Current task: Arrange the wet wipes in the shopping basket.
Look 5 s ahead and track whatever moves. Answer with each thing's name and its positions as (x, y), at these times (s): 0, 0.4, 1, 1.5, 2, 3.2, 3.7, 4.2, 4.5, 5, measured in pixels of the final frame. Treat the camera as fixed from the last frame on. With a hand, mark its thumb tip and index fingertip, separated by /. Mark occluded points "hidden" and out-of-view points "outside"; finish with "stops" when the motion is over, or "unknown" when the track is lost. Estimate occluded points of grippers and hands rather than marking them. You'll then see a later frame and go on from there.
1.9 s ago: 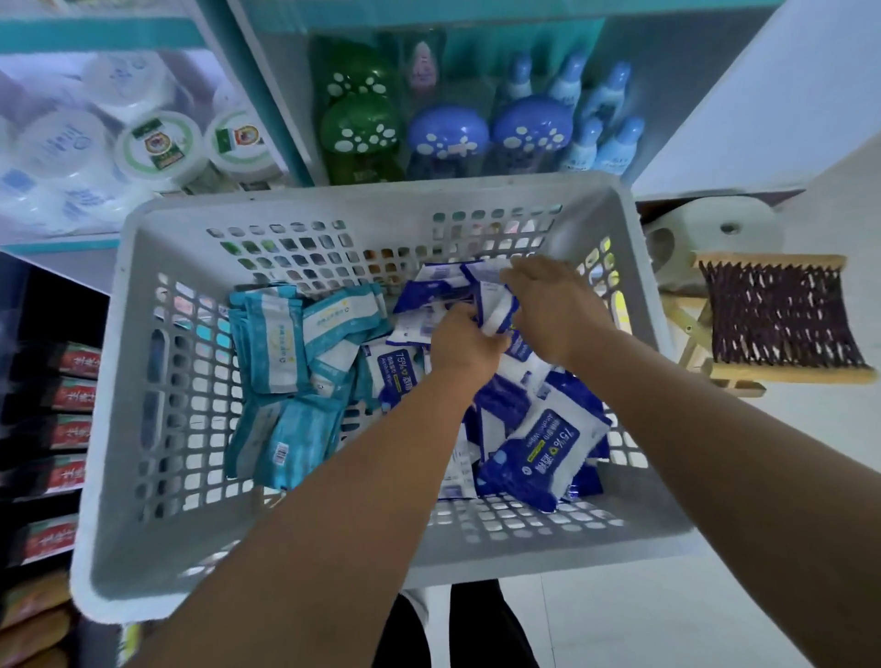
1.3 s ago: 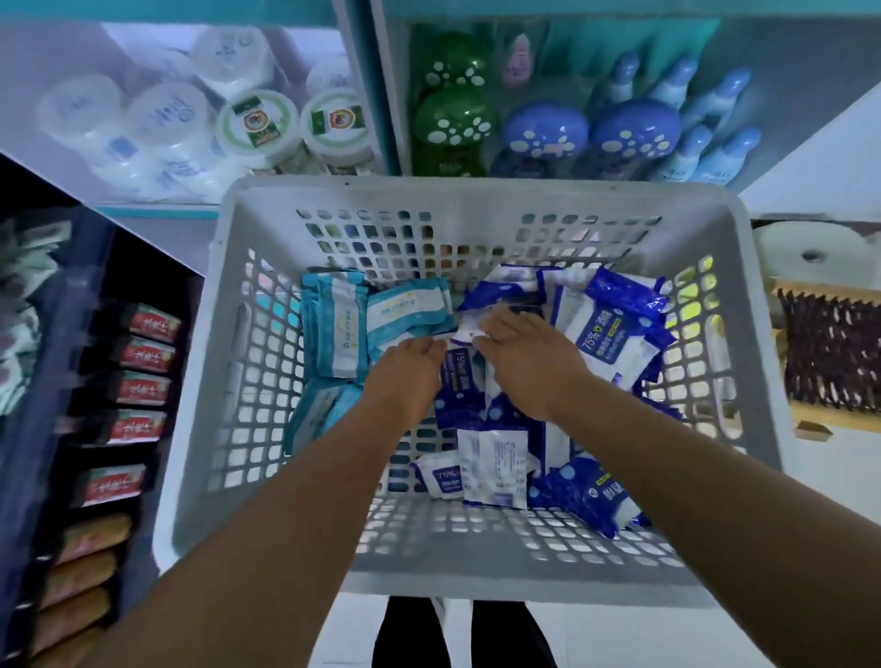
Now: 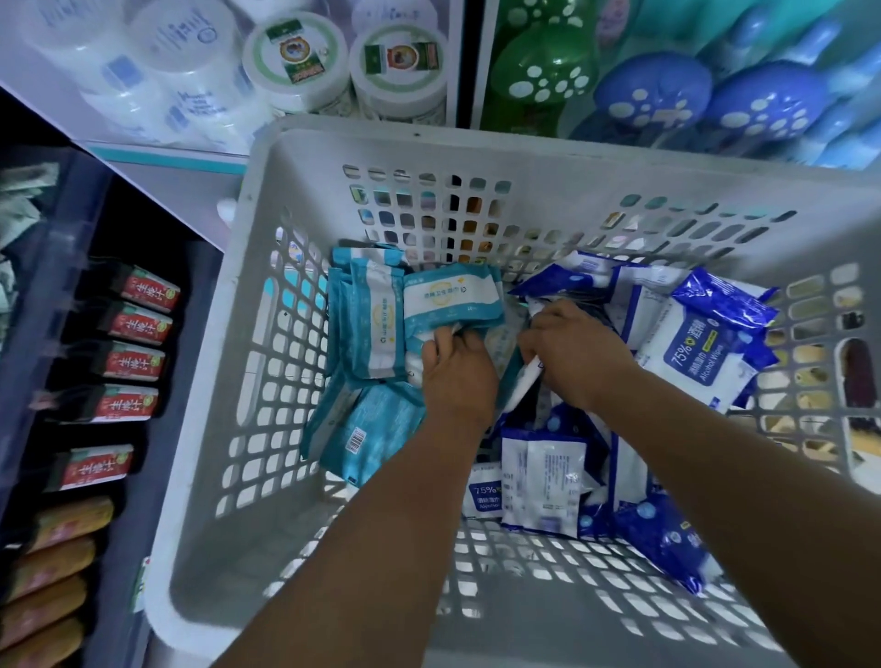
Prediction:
blue and white alcohol wipes pack: (520, 386) (522, 384) (496, 363) (441, 479) (498, 504) stops
teal wet wipes pack: hidden hidden (363, 407) (403, 421) stops
teal wet wipes pack: hidden (496, 361) (496, 361) (496, 361) (496, 361) hidden (527, 342) (542, 349) (538, 342) (478, 337)
left hand: (492, 411)/(471, 374) (463, 365)/(460, 356) (490, 398)/(482, 355) (434, 455)/(442, 444) (501, 463)/(497, 453) (480, 391)/(489, 376) (522, 367)/(502, 362) (540, 362)/(497, 341) (555, 364)/(517, 355) (442, 321)/(430, 288)
right hand: (547, 361)/(525, 349) (550, 358)/(528, 345) (513, 353)/(509, 343) (559, 415)/(514, 401) (583, 448)/(565, 461) (531, 363)/(534, 354) (593, 363)/(585, 368) (592, 369)/(585, 362) (592, 368)/(584, 361) (590, 380)/(580, 378)

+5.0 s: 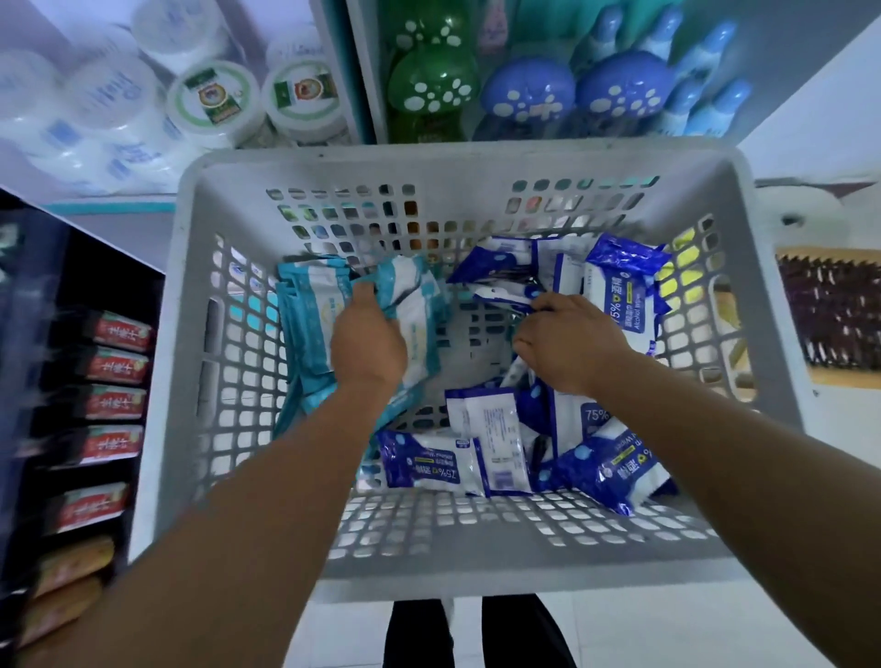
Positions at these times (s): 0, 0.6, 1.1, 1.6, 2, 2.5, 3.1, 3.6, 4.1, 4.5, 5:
blue and white alcohol wipes pack: (622, 292) (622, 292) (622, 292) (622, 292) (588, 294) (593, 271) (591, 281) (620, 208) (595, 226) (610, 220) (602, 244)
blue and white alcohol wipes pack: (491, 438) (491, 438) (503, 457) (515, 467) (519, 425) stops
blue and white alcohol wipes pack: hidden hidden hidden (524, 336) (524, 336) (525, 333) (496, 317) (574, 207) (559, 227) (597, 201) (599, 228)
teal wet wipes pack: (413, 324) (395, 389) (380, 356) (380, 356) (380, 356) (380, 356) (380, 356) hidden hidden hidden hidden
left hand: (382, 315)/(367, 287) (394, 364)/(400, 325) (470, 439)/(469, 417) (501, 445)/(491, 432) (521, 373)/(473, 354) (522, 379)/(503, 378) (469, 336)/(460, 309) (526, 230)/(532, 184) (505, 239)/(521, 197) (534, 232)/(553, 188) (559, 258)/(570, 201)
right hand: (520, 347)/(515, 349) (515, 350)/(509, 338) (563, 381)/(523, 371) (554, 434)/(535, 444) (563, 363)/(553, 306) (610, 316)/(593, 294) (648, 303)/(611, 257) (678, 214)/(664, 193) (655, 231)/(627, 201) (618, 235)/(635, 164) (655, 263)/(646, 218)

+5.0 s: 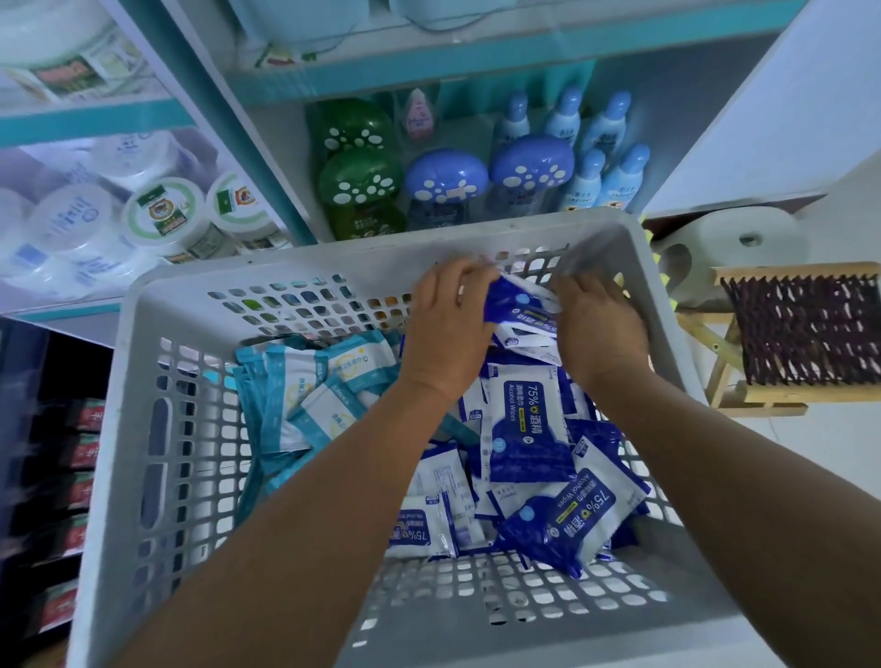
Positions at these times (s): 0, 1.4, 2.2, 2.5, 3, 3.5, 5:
blue and white alcohol wipes pack: (524, 421) (524, 421) (524, 421) (524, 421) (524, 421) (532, 402) (490, 373)
teal wet wipes pack: hidden (437, 425) (425, 409) (413, 411) (352, 399) (309, 381) (318, 407)
left hand: (487, 326)/(488, 275) (301, 435)/(312, 384) (380, 429)/(390, 391) (393, 429)/(396, 382) (356, 406)/(352, 392) (340, 420)/(307, 358) (458, 380)/(443, 339)
right hand: (579, 320)/(565, 280) (391, 467)/(365, 415) (400, 452)/(399, 412) (413, 441)/(437, 401) (358, 401)/(356, 381) (472, 407)/(489, 358) (563, 338)/(529, 273)

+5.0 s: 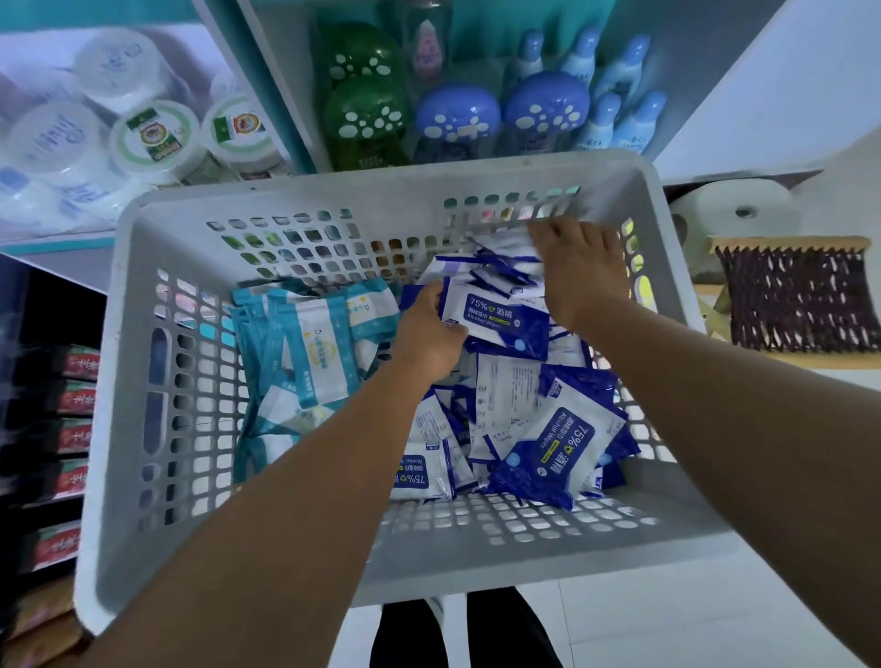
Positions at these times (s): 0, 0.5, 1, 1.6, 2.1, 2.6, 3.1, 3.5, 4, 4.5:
blue and white alcohol wipes pack: (557, 443) (557, 465) (565, 461) (556, 467) (505, 416) (476, 451) (481, 449) (465, 461) (445, 474) (445, 474)
teal wet wipes pack: hidden hidden hidden hidden (575, 453) (555, 457) (552, 470) (549, 458) (508, 413) (508, 434)
teal wet wipes pack: hidden hidden hidden hidden hidden hidden hidden hidden (560, 449) (580, 437)
left hand: (462, 326)/(448, 287) (515, 408)/(501, 410) (549, 470)/(515, 398) (446, 477)/(441, 443) (468, 450)/(443, 370) (461, 458)/(458, 420) (469, 454)/(471, 397) (536, 454)/(529, 398) (476, 400)/(472, 385) (496, 426)/(496, 413)
right hand: (568, 286)/(538, 220) (559, 450)/(544, 365) (540, 435)/(538, 390) (563, 446)/(540, 397) (508, 385)/(510, 361) (586, 433)/(539, 404) (556, 423)/(533, 406) (561, 415)/(541, 407) (585, 423)/(565, 386) (579, 409)/(574, 405)

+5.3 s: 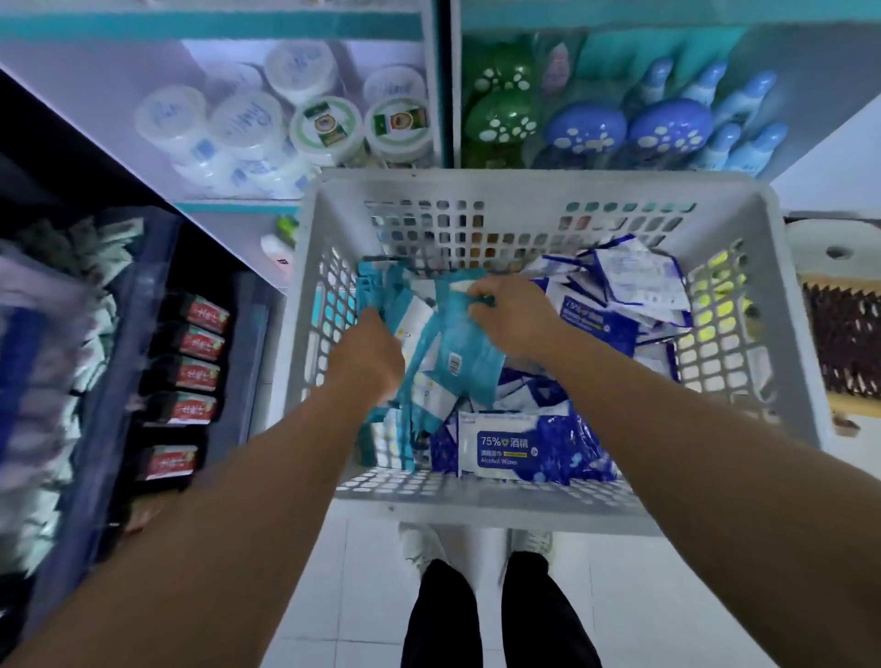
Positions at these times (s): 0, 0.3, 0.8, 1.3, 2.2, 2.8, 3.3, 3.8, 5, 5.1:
blue and white alcohol wipes pack: (595, 320) (595, 320) (595, 320) (595, 320) (600, 336) (585, 310) (574, 305) (574, 309) hidden hidden
teal wet wipes pack: (410, 337) (399, 331) (381, 328) (399, 352) stops
teal wet wipes pack: (465, 344) (429, 383) (445, 375) stops
left hand: (389, 339)/(379, 328) (375, 367)/(407, 310) (424, 377)/(428, 336) (527, 453)/(539, 403) (559, 360)/(573, 309) (546, 309)/(556, 288) (539, 306)/(542, 281) (528, 309)/(532, 283) (531, 288)/(515, 264) (533, 285)/(517, 249)
right hand: (472, 299)/(466, 294) (431, 336)/(424, 329) (499, 346)/(485, 335) (604, 401)/(566, 372) (606, 396)/(639, 358) (643, 388)/(643, 373) (606, 451)/(618, 429) (591, 385)/(559, 354) (616, 403)/(616, 408) (622, 388)/(610, 374)

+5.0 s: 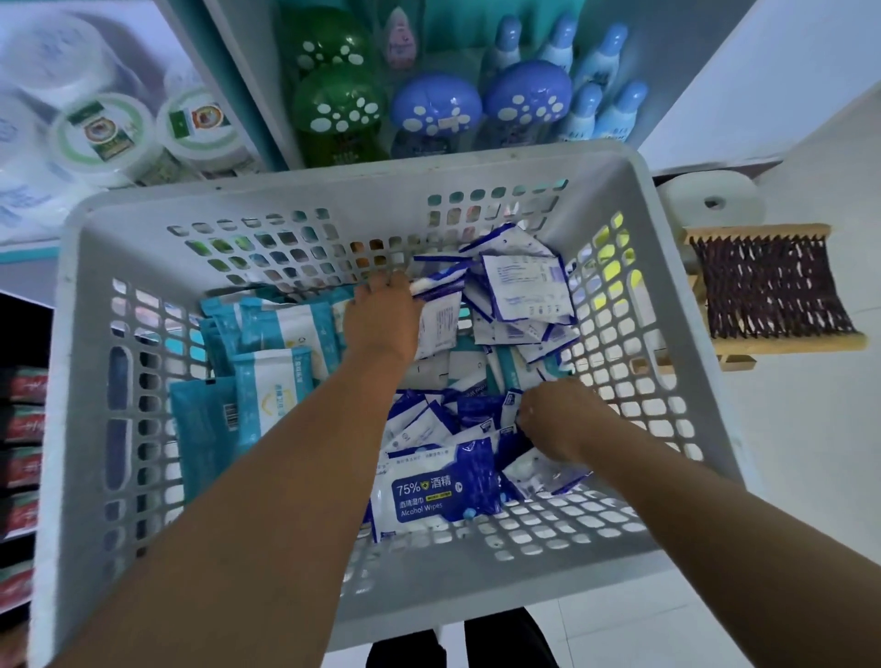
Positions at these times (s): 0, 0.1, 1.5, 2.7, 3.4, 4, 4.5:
teal wet wipes pack: (512, 366) (512, 366) (501, 370) (305, 383) (278, 396) stops
blue and white alcohol wipes pack: hidden hidden (528, 398) (528, 398) (494, 384) (482, 379) (464, 365)
left hand: (417, 298)/(396, 272) (419, 295)/(393, 255) (440, 376)/(447, 350) (282, 386)/(267, 373) (485, 396)/(490, 352) (476, 399)/(467, 354) (428, 381)/(438, 339)
right hand: (530, 411)/(532, 415) (533, 393)/(520, 378) (532, 378)/(544, 387) (439, 396)/(430, 398) (501, 374)/(527, 368) (495, 420)/(480, 407) (534, 402)/(511, 371)

